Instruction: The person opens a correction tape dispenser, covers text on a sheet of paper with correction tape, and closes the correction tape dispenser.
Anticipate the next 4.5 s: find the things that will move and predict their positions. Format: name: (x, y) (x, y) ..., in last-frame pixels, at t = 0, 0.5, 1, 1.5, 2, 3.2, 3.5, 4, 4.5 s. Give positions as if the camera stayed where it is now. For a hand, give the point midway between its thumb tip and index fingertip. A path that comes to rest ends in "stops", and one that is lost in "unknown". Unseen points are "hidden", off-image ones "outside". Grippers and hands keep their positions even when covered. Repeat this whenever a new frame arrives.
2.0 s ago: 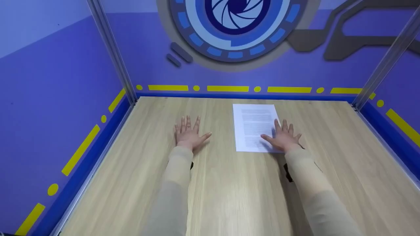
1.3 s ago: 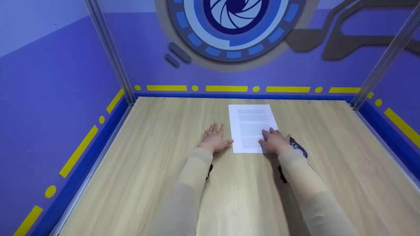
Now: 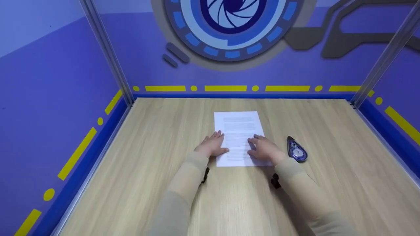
printed white paper sheet: (240, 138) (240, 145) (241, 151) stops
blue correction tape dispenser: (297, 151) (297, 151) (297, 151) (297, 151) (297, 151) (295, 146) (294, 147) (293, 146) (288, 142)
small dark dispenser cap: (290, 139) (290, 139) (290, 139) (290, 139) (290, 139) (289, 139) (290, 138) (288, 138) (283, 134)
left hand: (228, 143) (227, 151) (225, 158) unknown
right hand: (251, 148) (251, 157) (252, 165) (254, 167) (260, 150) (295, 149) (295, 150) (294, 150) (289, 145)

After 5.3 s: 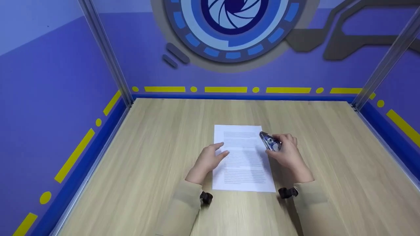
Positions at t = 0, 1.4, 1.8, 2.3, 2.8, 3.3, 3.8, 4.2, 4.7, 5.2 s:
blue correction tape dispenser: (272, 143) (244, 155) (244, 154) (246, 154) (246, 154) (246, 155) (246, 156) (249, 153) stops
small dark dispenser cap: (262, 134) (234, 151) (233, 152) (233, 150) (232, 150) (232, 151) (232, 152) (223, 145) (216, 143) (204, 143)
left hand: (228, 149) (236, 150) (236, 151) (237, 151) (236, 151) (236, 152) (235, 153) (226, 146) (218, 144) (207, 144)
right hand: (272, 145) (244, 157) (241, 157) (242, 153) (243, 155) (243, 155) (243, 156) (246, 153) stops

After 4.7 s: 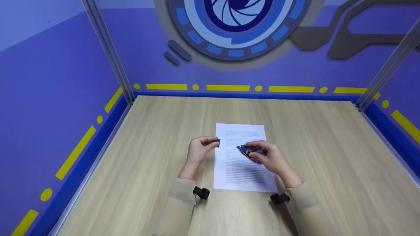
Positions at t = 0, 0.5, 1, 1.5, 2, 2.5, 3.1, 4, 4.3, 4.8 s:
blue correction tape dispenser: (251, 152) (251, 153) (248, 155) (247, 156) (247, 157) (247, 156) (246, 154) (241, 151) (238, 149) (233, 150)
small dark dispenser cap: (218, 142) (206, 142) (200, 144) (196, 149) (192, 151) stops
left hand: (220, 143) (209, 143) (202, 145) (199, 149) (196, 150) (194, 151) (194, 141) (226, 162) stops
right hand: (250, 152) (248, 153) (247, 156) (245, 157) (245, 157) (246, 157) (245, 156) (240, 154) (239, 152) (234, 152)

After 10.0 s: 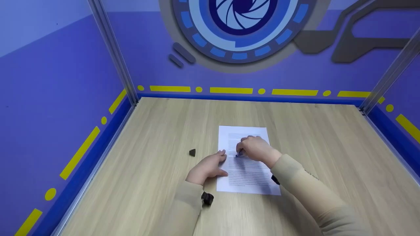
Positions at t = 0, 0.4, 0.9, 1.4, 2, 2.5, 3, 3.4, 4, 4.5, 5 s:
blue correction tape dispenser: (241, 153) (242, 153) (244, 153) (244, 153) (246, 153) (248, 153) (249, 153) (250, 153) (252, 153) stops
right hand: (242, 154) (243, 154) (245, 154) (246, 154) (248, 154) (249, 154) (250, 154) (252, 154) (254, 155) stops

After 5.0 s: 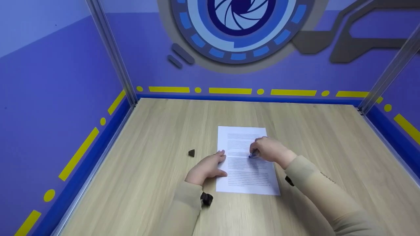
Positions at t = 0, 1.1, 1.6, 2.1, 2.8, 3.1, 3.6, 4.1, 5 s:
blue correction tape dispenser: (255, 154) (259, 154) (261, 154) (262, 154) (265, 154) (266, 154) (268, 154) stops
right hand: (256, 154) (261, 156) (262, 155) (263, 156) (266, 156) (267, 155) (269, 155) (272, 156) (274, 156)

